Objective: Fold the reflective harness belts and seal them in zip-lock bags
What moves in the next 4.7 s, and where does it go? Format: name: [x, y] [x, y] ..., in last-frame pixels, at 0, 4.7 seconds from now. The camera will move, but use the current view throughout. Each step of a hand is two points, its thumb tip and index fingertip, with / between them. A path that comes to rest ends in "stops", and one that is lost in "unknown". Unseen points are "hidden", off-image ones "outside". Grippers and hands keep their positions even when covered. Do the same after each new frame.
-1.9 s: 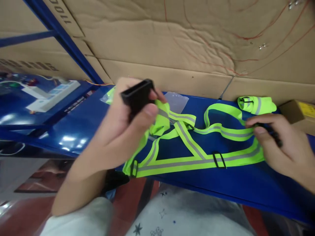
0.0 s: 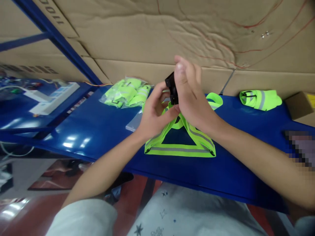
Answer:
neon green reflective harness belt: [180, 134] [178, 118]
left hand: [183, 112]/[180, 86] [104, 123]/[98, 118]

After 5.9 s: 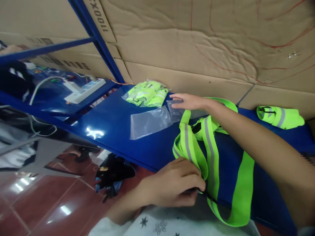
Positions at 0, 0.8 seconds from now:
neon green reflective harness belt: [209, 154] [215, 128]
left hand: [196, 189]/[201, 190] [214, 150]/[221, 150]
right hand: [174, 106]/[170, 99] [219, 156]/[209, 134]

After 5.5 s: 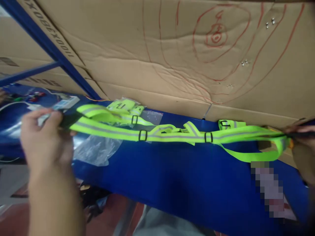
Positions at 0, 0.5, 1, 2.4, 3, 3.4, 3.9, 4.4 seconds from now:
neon green reflective harness belt: [175, 134] [172, 160] [172, 159] [167, 152] [163, 151] [159, 151] [166, 146] [165, 144]
left hand: [71, 108]/[51, 112] [68, 162]/[54, 162] [111, 154]/[111, 144] [174, 141]/[175, 127] [164, 124]/[164, 122] [164, 128]/[165, 122] [165, 137]/[167, 119] [161, 130]/[162, 119]

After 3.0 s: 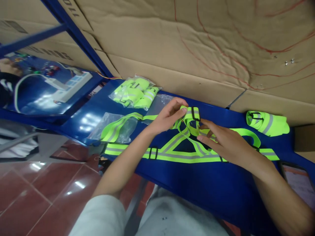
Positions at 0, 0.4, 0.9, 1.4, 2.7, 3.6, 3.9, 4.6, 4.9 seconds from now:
neon green reflective harness belt: [182, 139] [178, 139] [189, 135] [186, 132] [181, 129] [180, 125] [180, 129] [195, 116] [195, 111]
left hand: [189, 110]/[187, 107] [189, 114]/[188, 107] [189, 125]/[191, 103] [184, 115]/[185, 102] [161, 115]/[156, 111] [160, 102]/[159, 94] [158, 98]/[156, 93] [151, 98]/[150, 91] [150, 89]/[147, 86]
right hand: [198, 137]/[197, 122] [182, 128]/[184, 110] [204, 107]/[193, 99] [206, 102]/[193, 101] [220, 134]/[216, 117] [208, 140]/[199, 131] [208, 140]/[203, 135] [296, 103]/[296, 88] [288, 103]/[290, 84]

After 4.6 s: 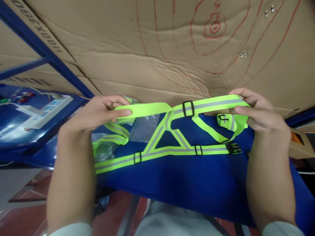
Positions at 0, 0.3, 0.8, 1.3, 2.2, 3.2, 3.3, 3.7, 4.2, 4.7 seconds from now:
neon green reflective harness belt: [168, 125] [168, 121] [165, 128] [171, 129] [190, 112] [195, 90] [196, 89] [196, 105] [199, 105] [219, 89]
left hand: [131, 115]/[130, 109] [129, 108]/[127, 106] [145, 106]/[142, 102] [162, 116]/[157, 114] [190, 87]/[185, 84] [178, 97]/[181, 92] [181, 90]/[180, 87] [198, 94]/[195, 96] [208, 100]/[206, 97] [253, 62]/[257, 67]
right hand: [229, 107]/[229, 97] [225, 107]/[225, 95] [183, 140]/[178, 114] [183, 125]/[175, 115] [234, 68]/[203, 95] [206, 99]/[204, 95] [203, 103]/[203, 95] [199, 88]/[191, 92] [200, 83]/[196, 92] [252, 13]/[211, 57]

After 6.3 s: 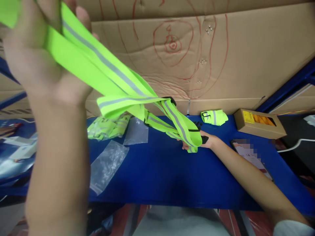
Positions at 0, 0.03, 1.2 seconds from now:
neon green reflective harness belt: [130, 92] [132, 94] [128, 144]
left hand: [32, 9]/outside [33, 16]/[50, 7] [66, 121]/[79, 124]
right hand: [184, 132]/[182, 140] [185, 132]/[183, 140] [167, 154]/[171, 157]

